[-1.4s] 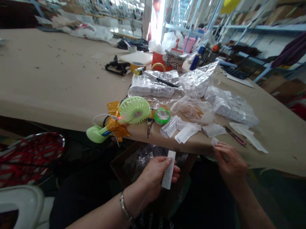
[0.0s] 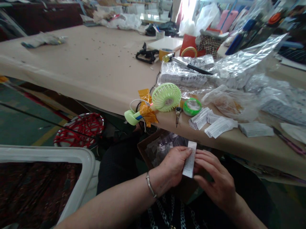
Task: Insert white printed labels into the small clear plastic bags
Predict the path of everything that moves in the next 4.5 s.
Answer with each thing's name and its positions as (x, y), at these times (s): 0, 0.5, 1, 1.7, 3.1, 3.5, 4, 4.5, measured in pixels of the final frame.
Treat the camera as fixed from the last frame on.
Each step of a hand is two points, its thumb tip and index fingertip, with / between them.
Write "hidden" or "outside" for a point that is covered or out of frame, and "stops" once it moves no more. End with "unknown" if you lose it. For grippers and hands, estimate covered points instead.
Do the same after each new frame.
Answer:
white printed label bundle: (190, 160) (192, 170) (191, 176) (187, 170) (178, 149) (175, 137) (176, 134) (175, 133)
left hand: (194, 150)/(196, 153) (203, 160)/(205, 168) (205, 171)/(202, 177) (199, 163)/(198, 170) (183, 153)/(185, 159) (174, 133)/(177, 138) (174, 130)/(177, 136) (173, 128)/(176, 135)
right hand: (196, 173)/(195, 162) (197, 155)/(198, 156) (198, 173)/(189, 162) (194, 163)/(191, 148) (181, 146)/(183, 150) (177, 134)/(178, 138) (178, 130)/(178, 134) (178, 129)/(178, 132)

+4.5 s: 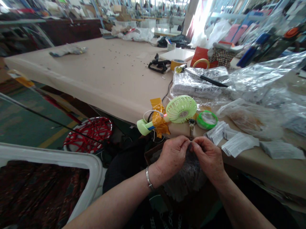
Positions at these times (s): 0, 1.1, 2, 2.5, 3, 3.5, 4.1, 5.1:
white printed label bundle: hidden (218, 138) (211, 174) (219, 178) (213, 179) (213, 182) (203, 176) (205, 188)
left hand: (188, 142)/(190, 150) (193, 158)/(195, 164) (215, 163)/(219, 166) (226, 167)/(228, 172) (218, 168)/(220, 172) (217, 170)/(220, 174) (209, 167)/(206, 169) (215, 176)/(220, 185)
right hand: (193, 143)/(192, 146) (221, 149)/(217, 147) (246, 159)/(242, 153) (222, 187)/(215, 183) (263, 166)/(282, 152) (270, 182)/(267, 178) (209, 190)/(201, 188) (210, 169)/(209, 171)

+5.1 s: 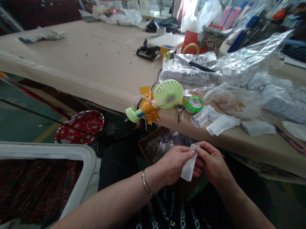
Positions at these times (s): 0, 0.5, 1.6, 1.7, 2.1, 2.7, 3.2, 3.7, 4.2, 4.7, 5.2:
white printed label bundle: (190, 163) (188, 169) (183, 165) (183, 164) (180, 154) (177, 133) (177, 131) (177, 132) hidden hidden hidden
left hand: (198, 152)/(202, 159) (200, 163)/(198, 169) (196, 155)/(195, 162) (194, 153)/(195, 160) (187, 148)/(188, 158) (175, 128)/(178, 134) (175, 126)/(178, 133) (175, 128)/(177, 135) (165, 135)/(167, 131) unknown
right hand: (194, 147)/(194, 150) (195, 166)/(186, 154) (192, 154)/(190, 141) (191, 150)/(190, 145) (183, 144)/(184, 147) (179, 128)/(179, 132) (179, 127)/(179, 130) (179, 131)/(180, 131) (193, 110)/(193, 102) (200, 125)/(200, 119) (200, 127)/(197, 120)

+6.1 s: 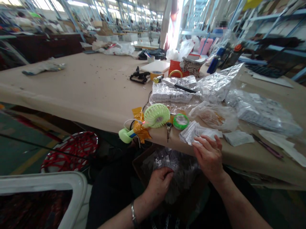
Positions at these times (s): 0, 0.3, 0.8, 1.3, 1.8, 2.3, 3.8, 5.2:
white printed label bundle: (195, 137) (194, 137) (190, 154) (191, 160) (196, 166) (194, 169) (188, 170) (179, 203)
left hand: (173, 173)/(177, 176) (185, 163)/(187, 168) (196, 149)/(197, 151) (196, 153)/(198, 158) (202, 157)/(204, 160) (198, 161)/(201, 166) (191, 162)/(195, 167) (191, 194)/(190, 203)
right hand: (195, 145)/(192, 144) (194, 146)/(192, 147) (204, 159)/(200, 152) (213, 150)/(209, 147) (201, 172)/(195, 170) (229, 155)/(238, 141) (200, 170)/(199, 162) (185, 192)/(179, 173)

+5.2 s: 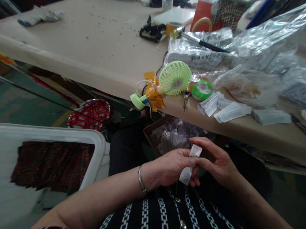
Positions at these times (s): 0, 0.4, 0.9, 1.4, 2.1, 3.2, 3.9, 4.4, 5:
white printed label bundle: (190, 165) (187, 172) (185, 173) (181, 155) (183, 121) (182, 117) hidden hidden hidden
white printed label bundle: hidden hidden hidden hidden hidden hidden hidden (209, 107) (200, 131)
left hand: (206, 160)/(201, 167) (200, 166)/(199, 172) (198, 165)/(197, 173) (193, 146)/(193, 155) (181, 119)/(183, 123) (181, 112)/(182, 118) (176, 120)/(179, 119) (190, 127)/(192, 132) (209, 123)/(211, 126)
right hand: (196, 158)/(192, 141) (194, 164)/(189, 151) (194, 164)/(190, 152) (187, 141)/(185, 141) (184, 119)/(185, 122) (185, 114)/(184, 116) (204, 124)/(204, 119) (211, 117)/(207, 116) (221, 131)/(221, 121)

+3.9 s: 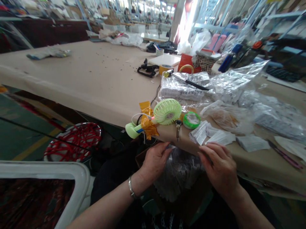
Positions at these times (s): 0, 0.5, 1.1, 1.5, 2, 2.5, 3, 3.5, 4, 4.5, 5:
white printed label bundle: hidden (201, 136) (196, 162) (197, 167) (204, 171) (203, 174) (202, 176) (197, 171) (196, 173) (200, 188) (194, 182)
left hand: (172, 150)/(175, 148) (186, 157)/(188, 163) (203, 153)/(206, 155) (204, 160)/(205, 162) (208, 161)/(214, 164) (210, 164)/(213, 169) (209, 166)/(212, 171) (200, 163)/(201, 164) (203, 165)/(203, 168) (210, 178)/(212, 186) (205, 174)/(206, 181)
right hand: (199, 154)/(198, 149) (204, 147)/(200, 145) (215, 161)/(214, 151) (224, 154)/(222, 150) (209, 179)/(204, 177) (238, 164)/(247, 150) (255, 168)/(251, 163) (202, 183)/(196, 182) (202, 189)/(197, 181) (207, 182)/(196, 169) (200, 172)/(195, 158)

